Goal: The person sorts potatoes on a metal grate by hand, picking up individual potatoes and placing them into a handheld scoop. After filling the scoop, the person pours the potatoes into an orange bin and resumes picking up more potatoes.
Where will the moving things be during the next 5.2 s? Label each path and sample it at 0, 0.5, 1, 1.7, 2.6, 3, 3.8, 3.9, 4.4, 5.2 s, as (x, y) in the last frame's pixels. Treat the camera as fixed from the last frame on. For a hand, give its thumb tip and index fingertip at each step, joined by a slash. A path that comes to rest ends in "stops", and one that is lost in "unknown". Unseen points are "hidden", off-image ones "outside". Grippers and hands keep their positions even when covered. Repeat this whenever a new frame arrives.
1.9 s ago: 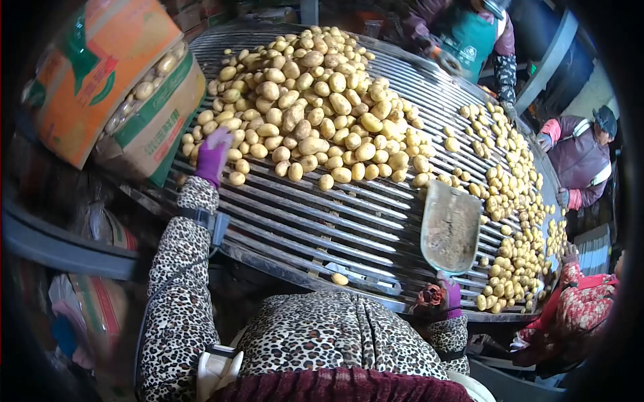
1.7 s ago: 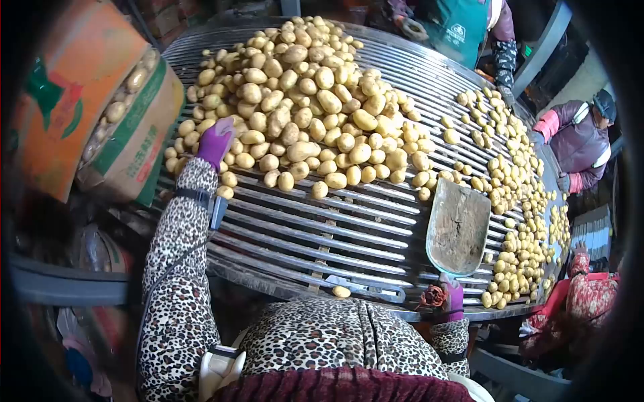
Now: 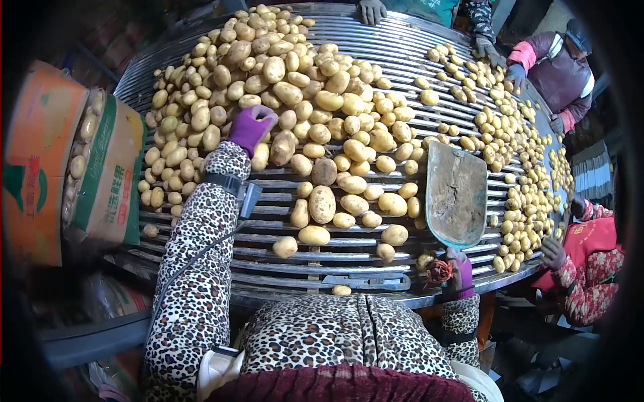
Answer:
teal metal scoop: (456, 196) (460, 194) (466, 196) (464, 194) (462, 193) (462, 194) (461, 196) (461, 195) (462, 193) (488, 189)
left hand: (275, 117)/(271, 114) (338, 205)/(339, 164) (179, 126)/(166, 115) (207, 143)/(188, 122) (191, 192)/(193, 171) (211, 215)/(213, 195) (254, 162)/(241, 137) (246, 149)/(240, 133) (247, 71)/(231, 74) (387, 81)/(379, 66)
right hand: (445, 245)/(443, 256) (453, 252)/(446, 258) (458, 253)/(451, 259) (456, 253)/(453, 256) (458, 245)/(450, 253) (459, 246)/(451, 252) (453, 252)/(448, 259) (452, 252)/(448, 258) (447, 256)/(443, 262) (454, 255)/(448, 264)

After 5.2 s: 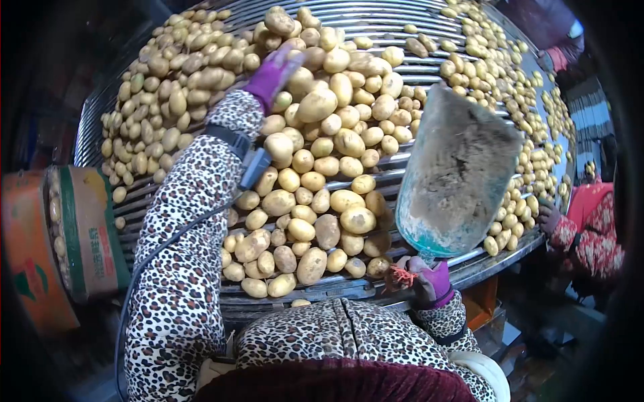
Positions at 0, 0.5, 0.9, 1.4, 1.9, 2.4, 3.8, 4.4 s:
teal metal scoop: (458, 173) (503, 195) (387, 163) (178, 248) (177, 271) (178, 271) (186, 262) (191, 261)
left hand: (301, 59)/(294, 42) (404, 226)/(418, 178) (339, 248)/(340, 214) (197, 299)/(198, 283) (197, 306)/(201, 292) (201, 308)/(205, 297) (202, 304)/(204, 292) (203, 302)/(205, 291)
right hand: (412, 266)/(410, 271) (451, 257)/(435, 258) (366, 268)/(353, 261) (389, 227)/(378, 210) (330, 169)/(315, 151) (245, 163)/(239, 148) (367, 198)/(355, 184) (374, 235)/(360, 213)

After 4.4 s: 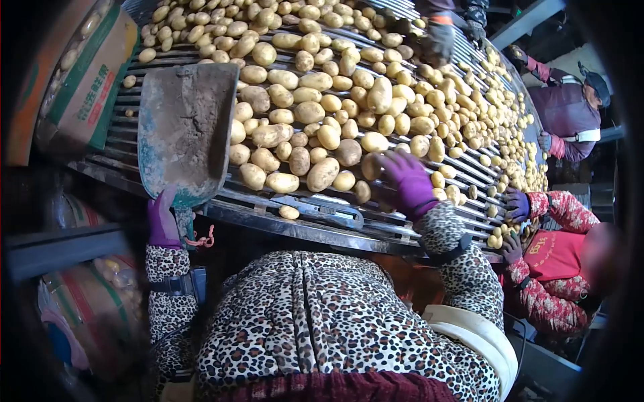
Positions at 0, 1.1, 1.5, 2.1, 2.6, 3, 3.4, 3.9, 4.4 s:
teal metal scoop: (187, 134) (248, 133) (208, 148) (269, 140) (253, 140) (267, 145) (277, 150) (291, 154) (291, 153)
smooth oval yellow potato: hidden (271, 113) (199, 190) (249, 171) (240, 172) (248, 178) (252, 183) (268, 186) (262, 188)
small yellow potato: hidden hidden hidden (273, 134) (256, 157) (260, 159) (268, 166) (286, 171) (279, 169)
plump yellow potato: hidden hidden hidden hidden (379, 176) (380, 173) (382, 169) (360, 152) (295, 161)
left hand: (169, 184)/(176, 179) (210, 185)/(210, 176) (184, 201)/(187, 191) (226, 187)/(231, 181) (219, 182)/(225, 178) (225, 187)/(229, 176) (230, 191)/(235, 180) (245, 193)/(248, 181) (245, 190)/(246, 184)
right hand: (379, 189)/(377, 158) (311, 120)/(311, 74) (320, 147)/(323, 130) (362, 110)/(368, 76) (439, 216)/(448, 184) (381, 188)/(381, 173) (385, 175)/(385, 150) (394, 150)/(378, 138) (378, 156)/(368, 134)

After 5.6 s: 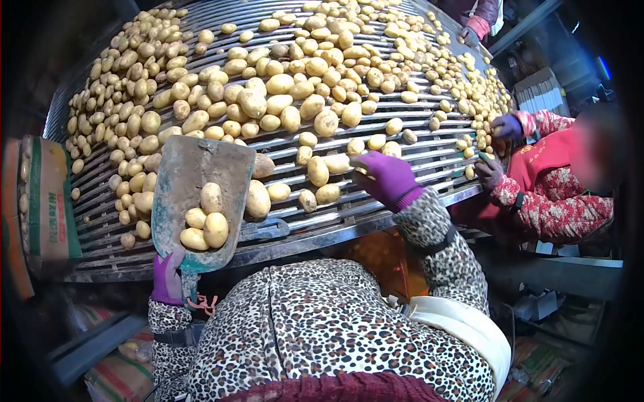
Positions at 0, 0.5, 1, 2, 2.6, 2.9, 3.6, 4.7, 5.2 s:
plump yellow potato: (215, 230) (219, 229) (217, 233) (219, 236) (219, 235) (221, 236) (223, 239) stops
oval yellow potato: (362, 169) (326, 156) (208, 202) (171, 222) (167, 220) (169, 221) stops
speckled tan potato: (326, 124) (326, 124) (326, 124) (319, 120) (278, 129) (180, 195) (187, 203) stops
large long yellow potato: (253, 103) (253, 103) (253, 103) (253, 103) (253, 103) (253, 103) (253, 103) (248, 101) (276, 151)
left hand: (180, 250)/(185, 238) (179, 249)/(180, 239) (177, 251)/(180, 242) (176, 251)/(177, 246) (173, 250)/(176, 244) (174, 251)/(174, 244) (178, 254)/(176, 248) (177, 255)/(176, 248) (177, 257)/(176, 242)
right hand: (357, 177)/(354, 163) (338, 144)/(319, 146) (238, 205)/(230, 173) (314, 130)/(313, 116) (276, 116)/(269, 117) (274, 153)/(266, 141) (286, 115)/(279, 97) (254, 95)/(254, 76) (235, 94)/(227, 94)

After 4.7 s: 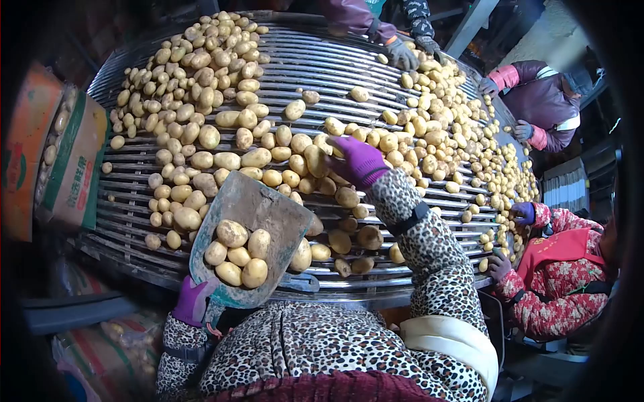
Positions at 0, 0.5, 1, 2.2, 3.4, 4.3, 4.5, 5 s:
large long yellow potato: (316, 160) (327, 217) stops
round blemished potato: hidden (302, 143) (320, 147) (344, 184) (344, 184) (344, 184) (344, 184) hidden
oval golden potato: hidden hidden hidden (368, 161) (270, 251) (280, 239) (274, 242) (274, 244)
large oval yellow potato: hidden hidden hidden hidden hidden (366, 158) (365, 157) (368, 224)
right hand: (326, 162)/(330, 140) (307, 150)/(298, 145) (304, 166)/(301, 127) (371, 173)/(369, 159) (318, 224)/(312, 188) (394, 183)/(391, 171) (369, 166)/(371, 143) (367, 250)/(359, 220)

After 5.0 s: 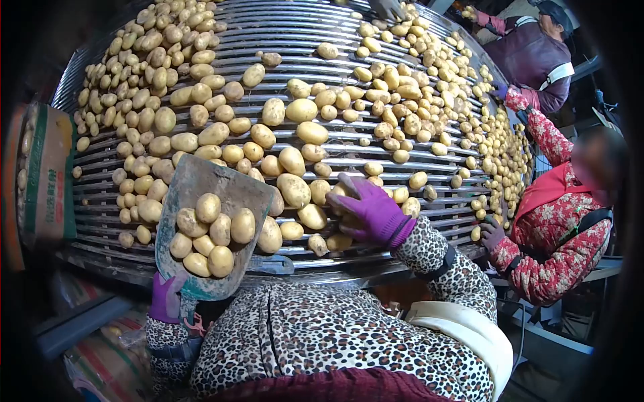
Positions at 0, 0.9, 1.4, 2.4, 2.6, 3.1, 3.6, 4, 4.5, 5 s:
teal metal scoop: (212, 226) (213, 225) (211, 226) (205, 229) (204, 228) (209, 226) (211, 223) (212, 224) (209, 224) (237, 199)
smooth oval yellow potato: (197, 264) (197, 264) (197, 264) (195, 265) (195, 265) (195, 265) (197, 265) (197, 264) (198, 261) (231, 237)
small yellow potato: (203, 245) (204, 245) (202, 244) hidden hidden hidden (204, 245) (203, 243) (205, 242) (239, 217)
plump yellow potato: (220, 261) (221, 260) (220, 262) (215, 265) (216, 265) (217, 264) (221, 262) (221, 261) (222, 256) (262, 233)
oval yellow potato: (181, 245) (180, 245) (181, 245) (177, 247) (178, 245) (180, 246) (180, 244) (180, 245) (182, 241) (213, 214)
speckled tan potato: (191, 222) (191, 221) (190, 221) (185, 224) (186, 222) (187, 221) (191, 222) (190, 221) (193, 219) (224, 189)
rounded yellow potato: (207, 208) (209, 206) (206, 205) (201, 210) (201, 208) (204, 207) (209, 207) (208, 205) (211, 203) (245, 170)
oval golden potato: (243, 225) (243, 224) (242, 224) (233, 229) (233, 228) (236, 224) (244, 224) (242, 223) (245, 220) (290, 191)
large oval yellow potato: (342, 196) (309, 203) (221, 231) (211, 240) (210, 238) (215, 236) (224, 234) (223, 232) (226, 225) (266, 196)
oblong yellow potato: hidden hidden hidden hidden hidden hidden hidden (340, 154) (240, 203) (293, 159)
left hand: (179, 273)/(177, 260) (180, 272)/(179, 256) (180, 275)/(176, 261) (179, 275)/(178, 260) (178, 275)/(177, 259) (179, 275)/(177, 258) (182, 273)/(180, 255) (183, 273)/(180, 256) (184, 271)/(183, 259) (229, 251)/(238, 246)
right hand: (343, 225)/(330, 192) (304, 179)/(284, 173) (394, 149)/(407, 122) (380, 169)/(384, 134) (394, 184)/(391, 155) (419, 150)/(421, 137) (391, 106)/(393, 90) (361, 142)/(334, 137) (274, 185)/(268, 156) (274, 232)/(269, 216)

